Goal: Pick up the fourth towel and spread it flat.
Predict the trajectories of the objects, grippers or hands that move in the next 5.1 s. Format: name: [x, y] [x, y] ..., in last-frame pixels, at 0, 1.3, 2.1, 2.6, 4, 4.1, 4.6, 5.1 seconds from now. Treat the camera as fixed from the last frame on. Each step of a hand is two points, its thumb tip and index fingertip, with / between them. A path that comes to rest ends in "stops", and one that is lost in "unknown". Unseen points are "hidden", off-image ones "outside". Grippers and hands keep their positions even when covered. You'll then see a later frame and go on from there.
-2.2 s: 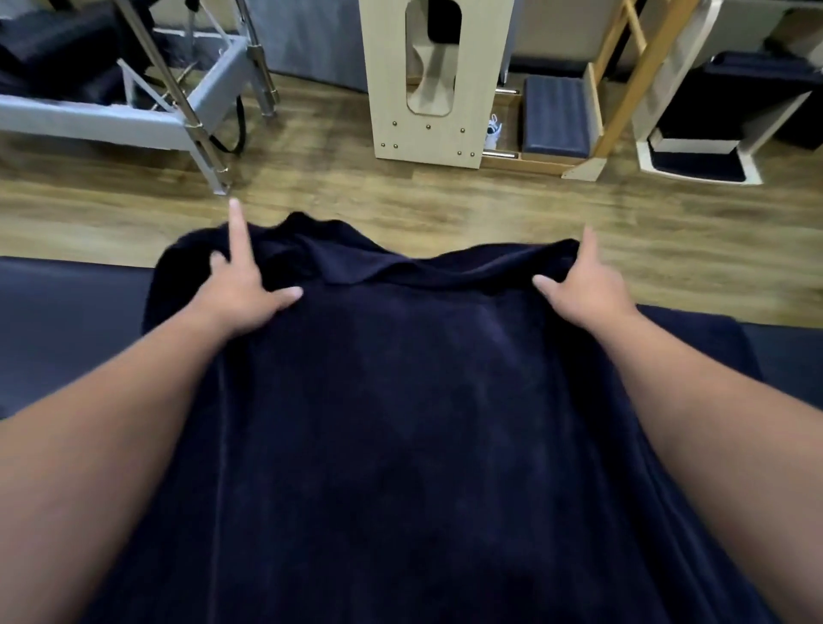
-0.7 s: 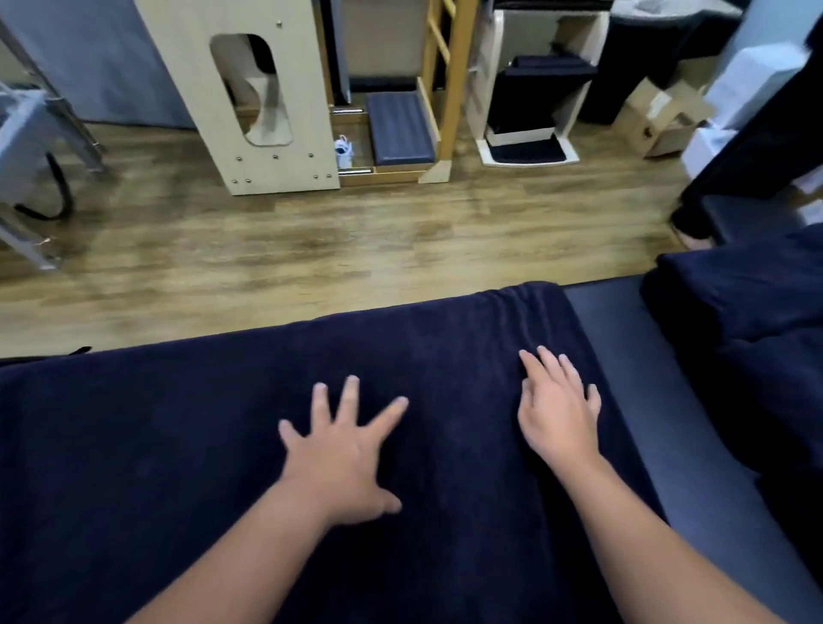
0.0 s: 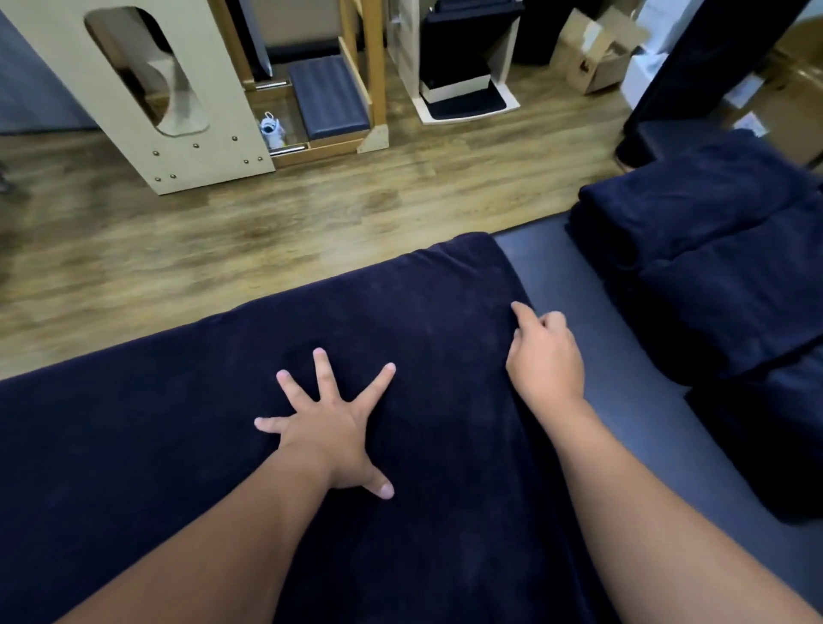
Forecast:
navy towel with white logo: [257, 457] [413, 549] [338, 602] outside outside outside [106, 533] [65, 529]
left hand: [394, 491]/[386, 360] outside/[621, 614] outside outside outside outside outside outside
right hand: [523, 336]/[517, 307] outside outside outside outside outside outside outside

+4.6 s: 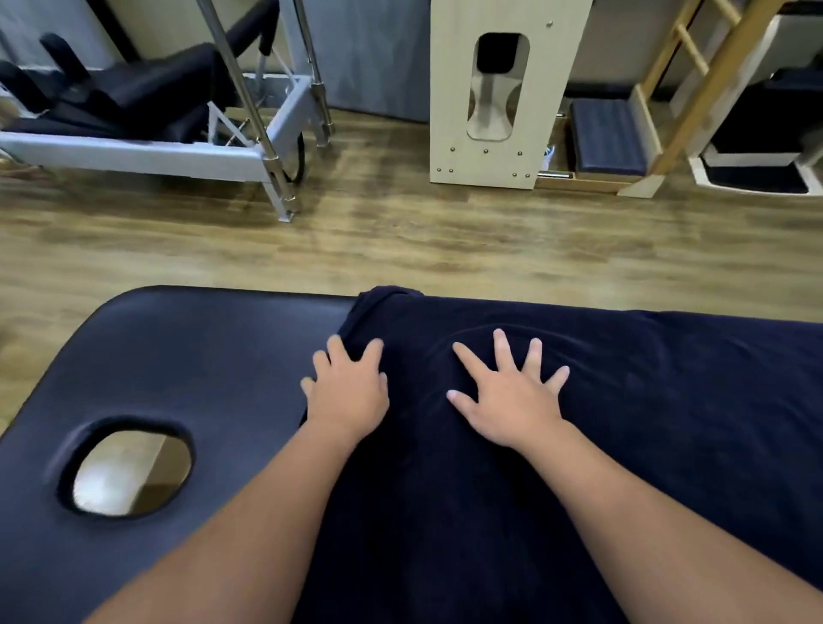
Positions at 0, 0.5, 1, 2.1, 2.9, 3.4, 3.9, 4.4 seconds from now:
navy towel with white logo: [592, 463] [543, 441] [562, 473] outside outside [694, 602] [675, 473] [664, 479]
left hand: [379, 373]/[377, 352] [323, 315]/[309, 282] [446, 429]/[412, 327] outside outside [483, 522]/[494, 519] [532, 600]/[531, 524] [499, 551]/[519, 546]
right hand: [450, 386]/[461, 340] [420, 379]/[432, 311] [543, 427]/[589, 370] outside outside outside outside/[782, 549] outside

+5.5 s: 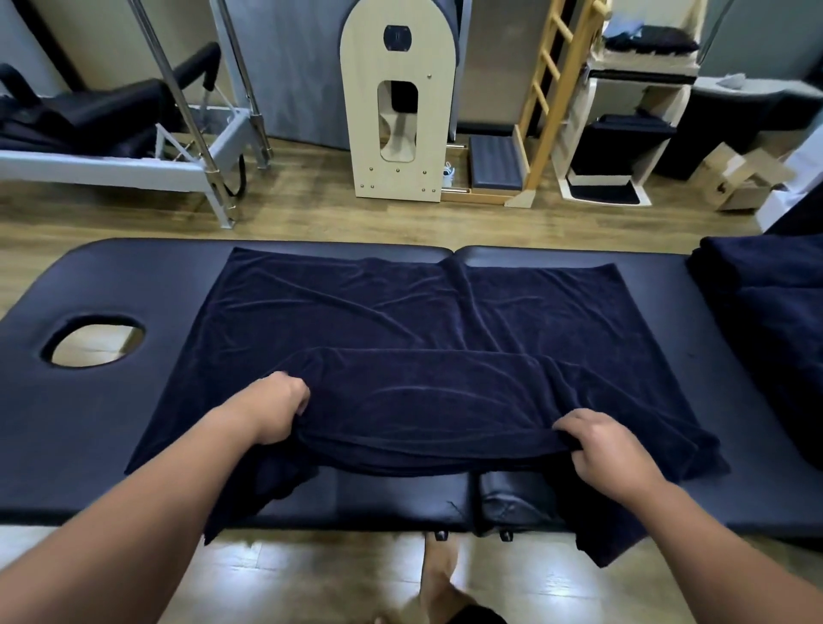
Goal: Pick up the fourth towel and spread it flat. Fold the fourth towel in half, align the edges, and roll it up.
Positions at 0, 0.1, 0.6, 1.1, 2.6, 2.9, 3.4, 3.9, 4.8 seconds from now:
navy towel with white logo: [424, 367] [427, 363] [435, 352] [428, 356] [490, 324] [484, 330] [487, 342] [475, 353] [445, 370]
left hand: [277, 413]/[296, 417] [278, 400]/[299, 403] [298, 273]/[309, 275] [462, 379]/[464, 316] [562, 376]/[569, 297] [560, 379]/[568, 299] [562, 374]/[558, 316] [503, 498]/[511, 457] [440, 433]/[428, 369]
right hand: [587, 457]/[557, 432] [582, 435]/[552, 411] [559, 301]/[535, 301] [505, 348]/[511, 326] [599, 272]/[613, 269] [580, 277]/[588, 258] [592, 392]/[597, 357] [620, 470]/[630, 459] [558, 415]/[554, 390]

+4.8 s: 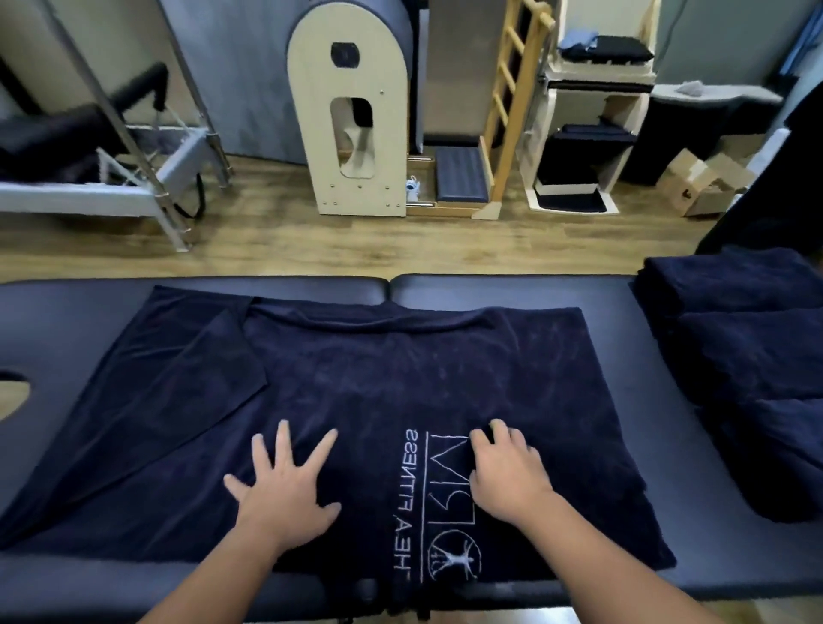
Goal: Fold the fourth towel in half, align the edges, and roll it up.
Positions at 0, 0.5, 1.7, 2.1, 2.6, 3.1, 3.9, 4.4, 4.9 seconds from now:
navy towel with white logo: [354, 425] [356, 411] [229, 406] [210, 407] [189, 408] [197, 404] [262, 404] [431, 423] [492, 429]
left hand: [343, 500]/[333, 426] [341, 501]/[337, 393] [99, 431]/[81, 387] [78, 467]/[45, 484] [47, 488]/[19, 516] [36, 494]/[1, 497] [102, 466]/[104, 460] [393, 488]/[381, 487] [605, 499]/[594, 492]
right hand: [477, 471]/[477, 440] [379, 373]/[388, 333] [150, 352]/[152, 323] [132, 336]/[131, 328] [159, 321]/[130, 325] [147, 325]/[111, 322] [219, 289]/[209, 292] [411, 287]/[405, 288] [573, 302]/[569, 299]

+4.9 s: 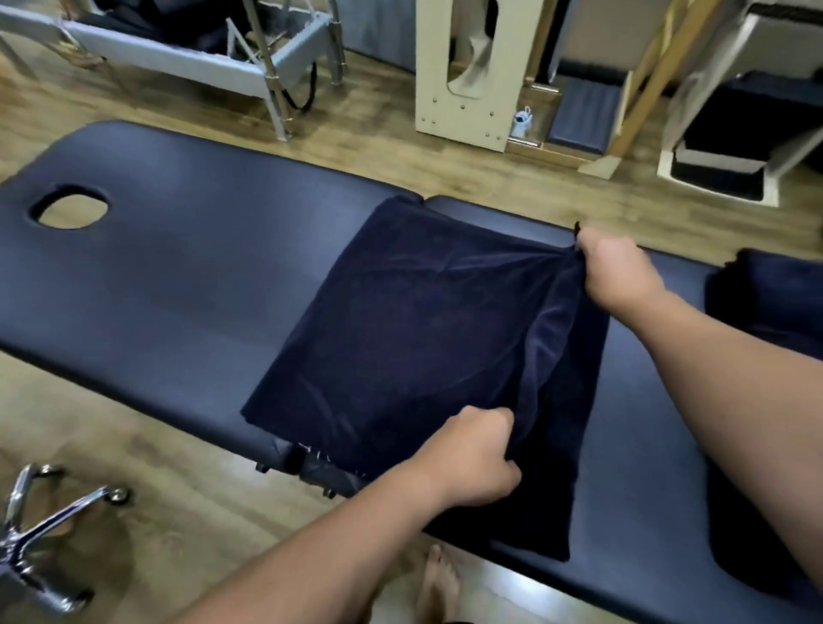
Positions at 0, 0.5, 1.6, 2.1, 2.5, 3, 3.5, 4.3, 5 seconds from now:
navy towel with white logo: [437, 360] [448, 374] [466, 330] [450, 341] [444, 347] [440, 358] [440, 352] [491, 267] [494, 280]
left hand: [509, 461]/[498, 450] [410, 409]/[410, 365] [461, 289]/[460, 223] [429, 289]/[444, 234] [369, 416]/[389, 359] [271, 430]/[316, 390] [281, 386]/[302, 383] [414, 157]/[409, 147] [434, 235]/[419, 196]
right hand: [595, 263]/[590, 258] [487, 369]/[500, 343] [504, 274]/[550, 255] [485, 297]/[522, 270] [413, 423]/[467, 379] [472, 513]/[476, 445] [505, 568]/[500, 489] [622, 260]/[619, 254] [556, 280]/[608, 274]

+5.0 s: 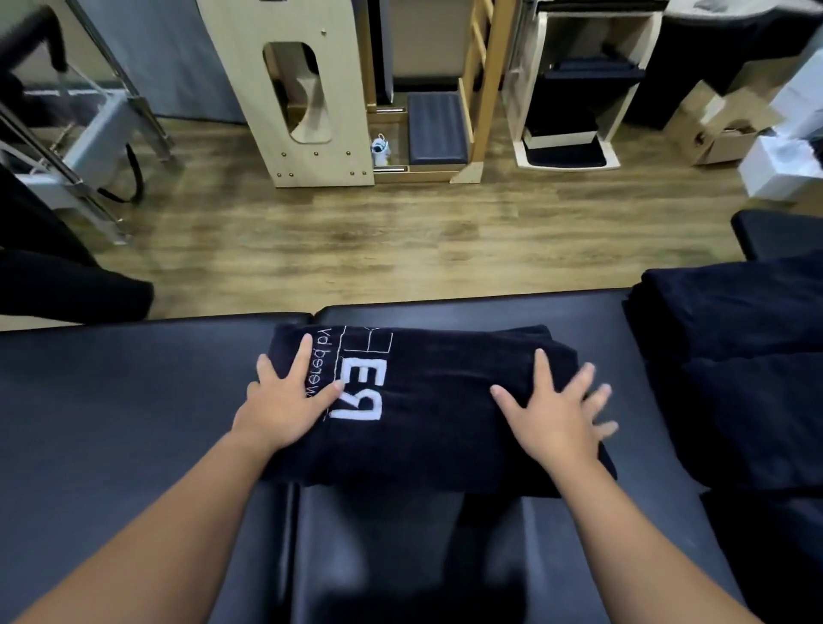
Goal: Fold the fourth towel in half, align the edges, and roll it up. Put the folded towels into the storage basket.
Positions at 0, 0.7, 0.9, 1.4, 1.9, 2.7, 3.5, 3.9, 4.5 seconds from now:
navy towel with white logo: [431, 409] [419, 484] [415, 561] outside outside outside outside outside outside
left hand: [342, 382]/[305, 335] [320, 467]/[294, 404] [310, 535]/[290, 455] outside/[338, 574] outside outside outside outside outside
right hand: [497, 385]/[544, 353] [512, 468]/[562, 410] [517, 567]/[578, 492] outside outside outside outside outside outside

